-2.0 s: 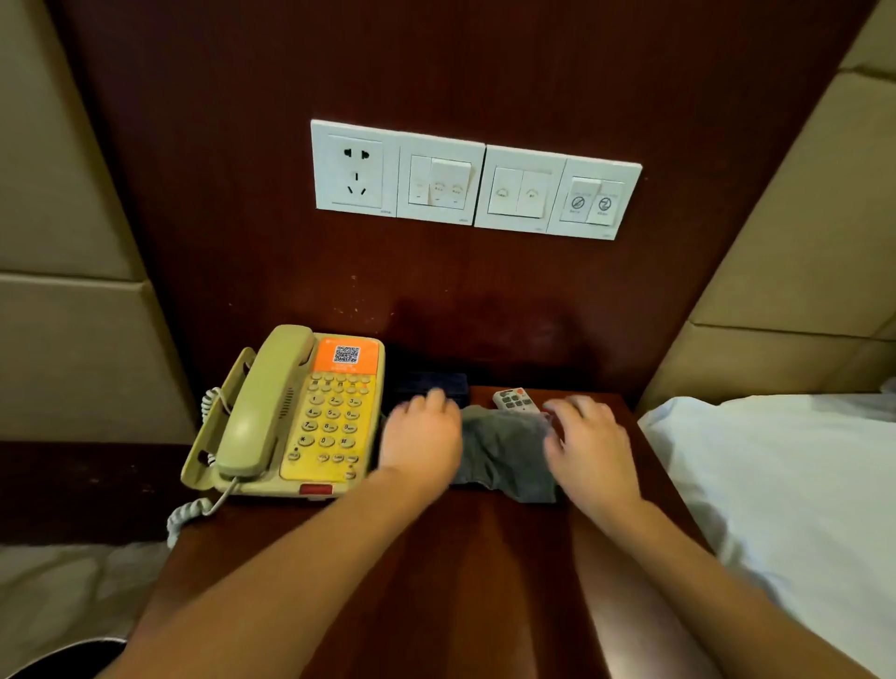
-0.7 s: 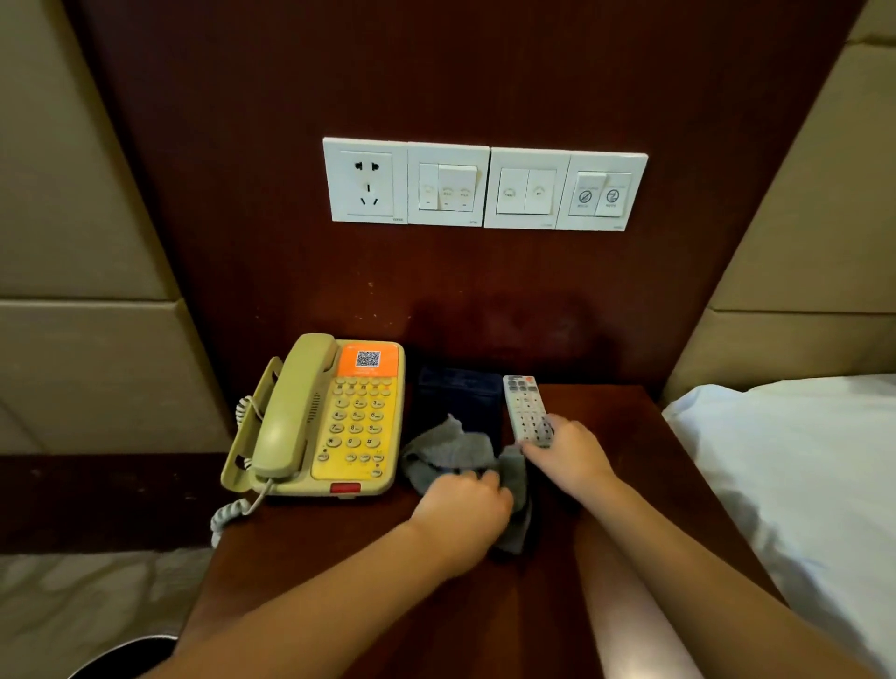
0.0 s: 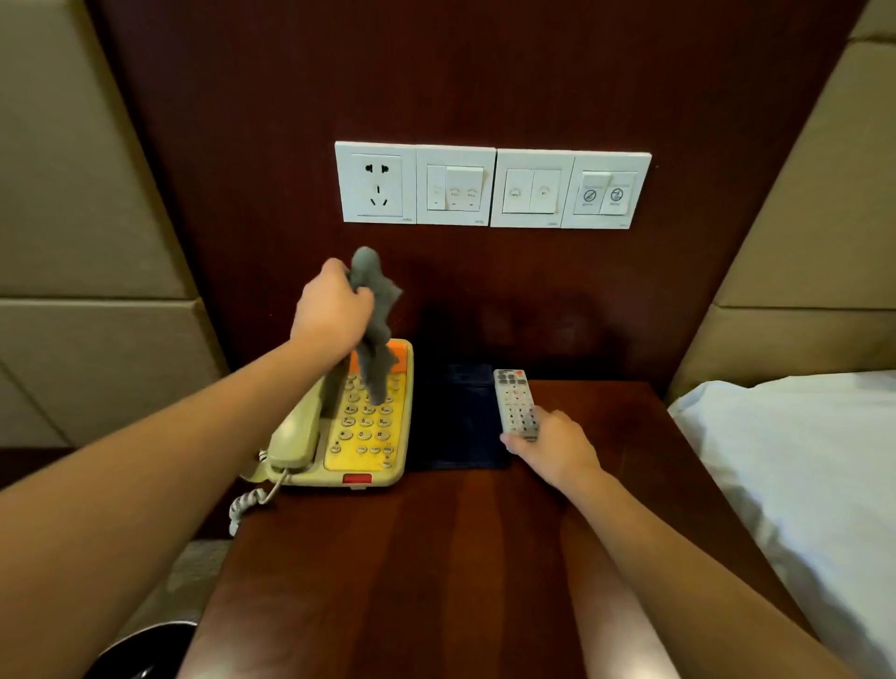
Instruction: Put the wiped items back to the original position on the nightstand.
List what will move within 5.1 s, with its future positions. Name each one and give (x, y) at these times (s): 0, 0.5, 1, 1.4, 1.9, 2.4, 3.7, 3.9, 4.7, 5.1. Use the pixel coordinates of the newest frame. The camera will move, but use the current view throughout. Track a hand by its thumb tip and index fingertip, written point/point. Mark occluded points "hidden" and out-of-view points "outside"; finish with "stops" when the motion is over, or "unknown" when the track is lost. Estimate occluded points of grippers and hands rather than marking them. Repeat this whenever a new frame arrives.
gray cleaning cloth: (375, 319) (606, 372) (649, 584) (631, 470) (612, 387) (717, 537) (256, 629) (342, 654) (725, 537) (597, 497)
left hand: (360, 286)/(350, 277) (600, 378)/(591, 360) (639, 566)/(625, 500) (631, 491)/(619, 445) (614, 398)/(606, 371) (729, 570)/(706, 510) outside/(226, 616) outside (749, 579)/(725, 516) (598, 534)/(580, 482)
right hand: (504, 431)/(531, 408) (623, 337)/(606, 343) (666, 583)/(652, 530) (640, 487)/(629, 450) (619, 398)/(617, 377) (737, 583)/(734, 531) outside/(268, 618) outside/(351, 644) (747, 577)/(733, 525) (601, 531)/(602, 486)

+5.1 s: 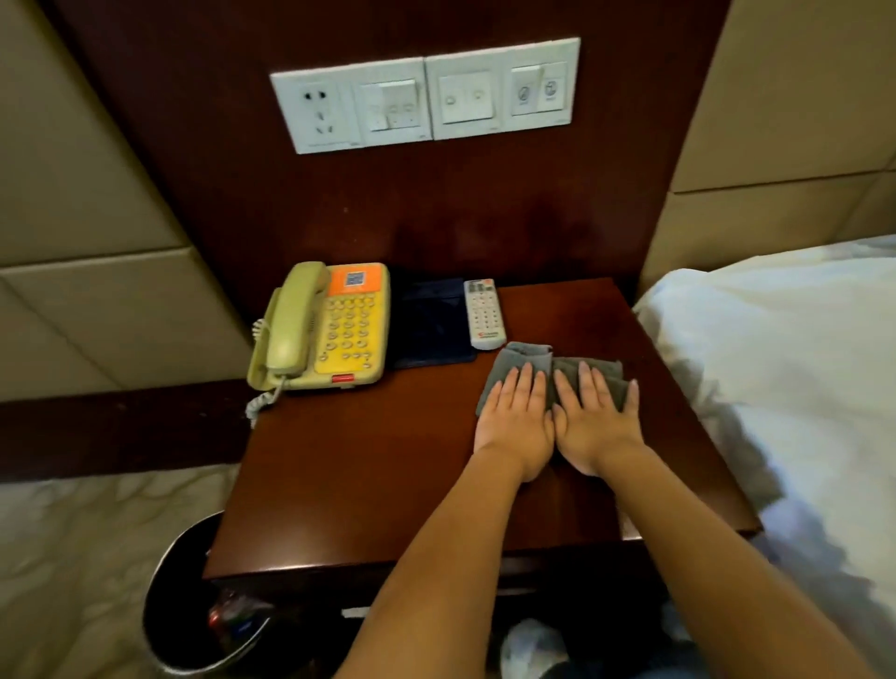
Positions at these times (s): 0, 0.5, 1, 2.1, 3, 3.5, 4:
gray cleaning cloth: (550, 375) (312, 442) (276, 439) (257, 550) (265, 510) (314, 549) (458, 547)
left hand: (548, 403)/(536, 365) (310, 473)/(297, 430) (252, 437)/(278, 446) (241, 547)/(237, 551) (242, 501)/(265, 517) (329, 540)/(343, 544) (429, 534)/(436, 524)
right hand: (553, 401)/(558, 367) (313, 469)/(324, 426) (245, 483)/(253, 435) (284, 650)/(253, 552) (249, 566)/(242, 499) (343, 625)/(315, 530) (495, 591)/(469, 507)

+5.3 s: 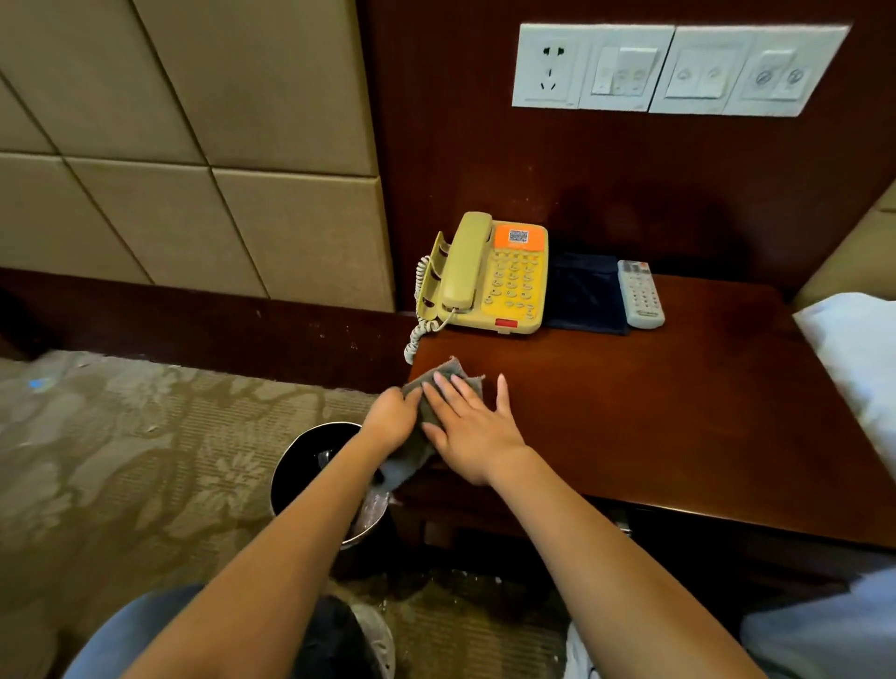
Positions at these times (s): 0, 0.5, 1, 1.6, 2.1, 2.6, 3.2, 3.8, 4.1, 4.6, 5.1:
gray cleaning cloth: (427, 413) (444, 368) (617, 415) (761, 368) (736, 293) (773, 359) (854, 504) (703, 529) (805, 544) outside (738, 527)
left hand: (414, 385)/(413, 404) (428, 358)/(390, 376) (617, 418)/(589, 375) (769, 374)/(753, 337) (754, 299)/(754, 279) (813, 371)/(802, 338) outside/(893, 472) (659, 548)/(711, 461) (769, 534)/(805, 465) outside (705, 527)/(737, 456)
right hand: (423, 416)/(423, 378) (432, 382)/(443, 347) (629, 434)/(643, 394) (776, 378)/(787, 352) (764, 305)/(773, 302) (806, 380)/(803, 384) (883, 544)/(875, 544) outside outside outside (884, 429)/(848, 418)

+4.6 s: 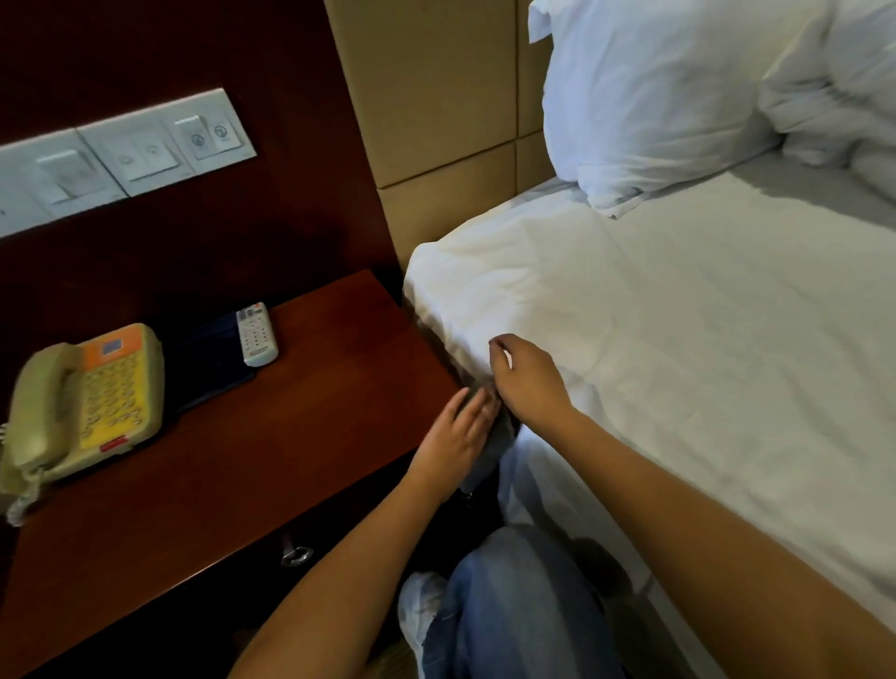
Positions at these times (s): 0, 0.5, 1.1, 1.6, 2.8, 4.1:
gray cleaning cloth: (490, 434) (366, 484) outside outside (458, 458) outside
left hand: (486, 442)/(501, 396) (347, 502)/(339, 432) outside outside (421, 454)/(443, 451) (27, 503)/(1, 463)
right hand: (494, 341)/(486, 349) (354, 370)/(353, 369) (290, 433)/(294, 425) (310, 426)/(310, 418) (463, 380)/(453, 372) (266, 447)/(269, 424)

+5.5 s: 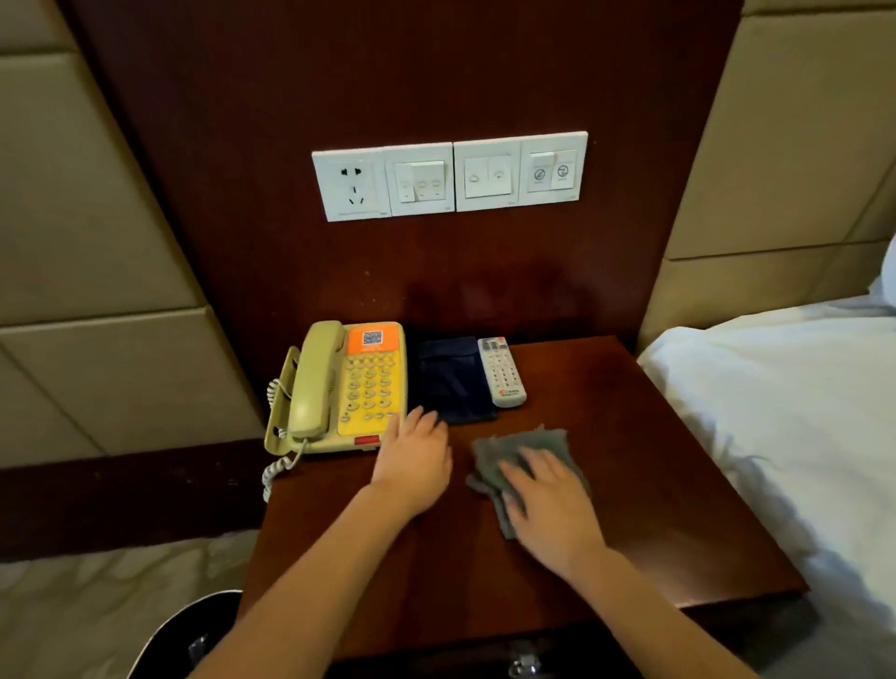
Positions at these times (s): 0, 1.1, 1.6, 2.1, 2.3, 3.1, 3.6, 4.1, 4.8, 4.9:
gray cleaning cloth: (521, 469) (468, 418) (514, 452) (514, 453) (478, 451) (486, 477) (471, 518) (558, 505) (539, 428) (521, 382)
dark blue notepad holder: (449, 381) (454, 426) (463, 473) (467, 471) (467, 471) (467, 471) (467, 471) (467, 471) (507, 451) (500, 448)
left hand: (450, 438)/(445, 410) (440, 450)/(422, 384) (442, 491)/(434, 402) (440, 494)/(435, 402) (440, 494)/(434, 404) (436, 491)/(427, 401) (425, 483)/(428, 403) (419, 482)/(428, 402) (462, 481)/(466, 431) (493, 500)/(500, 447)
right hand: (504, 495)/(497, 471) (454, 429)/(434, 398) (481, 466)/(470, 418) (481, 471)/(467, 424) (439, 478)/(417, 438) (461, 502)/(437, 461) (449, 547)/(420, 501) (533, 552)/(512, 528) (551, 427)/(541, 383) (531, 382)/(526, 343)

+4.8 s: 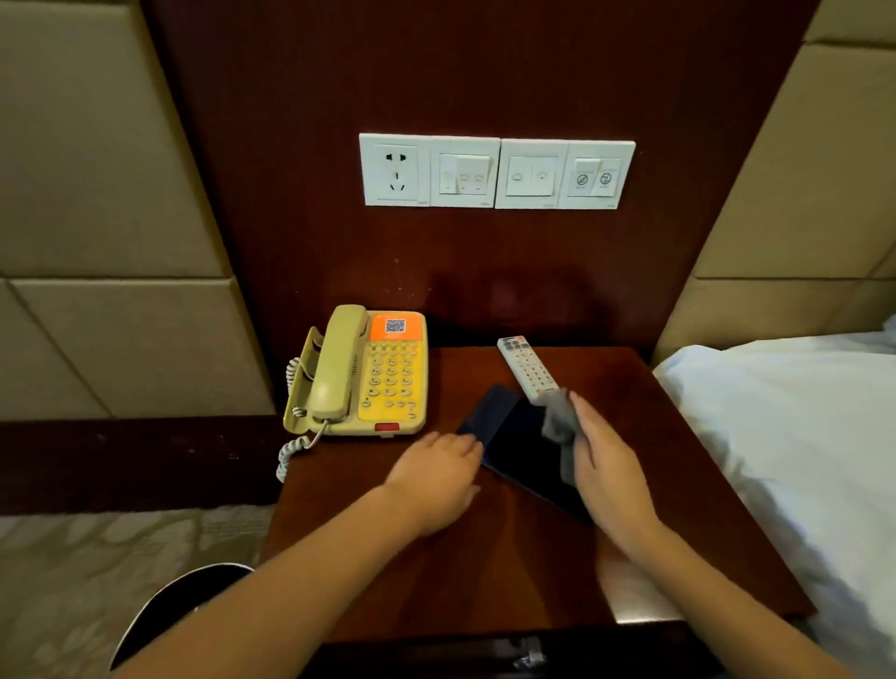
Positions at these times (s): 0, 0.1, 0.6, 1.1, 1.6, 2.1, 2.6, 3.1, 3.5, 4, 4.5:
gray cleaning cloth: (563, 431) (548, 384) (489, 422) (475, 431) (485, 428) (491, 431) (483, 432) (534, 429) (639, 448) (565, 459) (503, 394)
dark blue notepad holder: (532, 451) (525, 447) (532, 447) (532, 447) (532, 447) (532, 447) (532, 447) (532, 447) (532, 447) (488, 419) (465, 390)
left hand: (482, 476)/(488, 427) (511, 498)/(520, 446) (521, 511)/(519, 485) (520, 521)/(524, 482) (525, 532)/(530, 477) (526, 533)/(525, 482) (524, 536)/(512, 495) (533, 536)/(533, 474) (531, 538)/(529, 475) (462, 468)/(461, 447) (462, 456)/(467, 436)
right hand: (575, 431)/(568, 387) (559, 385)/(556, 346) (491, 444)/(461, 413) (487, 444)/(446, 423) (500, 450)/(457, 423) (508, 456)/(467, 432) (501, 456)/(460, 430) (551, 456)/(510, 427) (625, 473)/(606, 427) (538, 476)/(529, 437) (516, 400)/(510, 380)

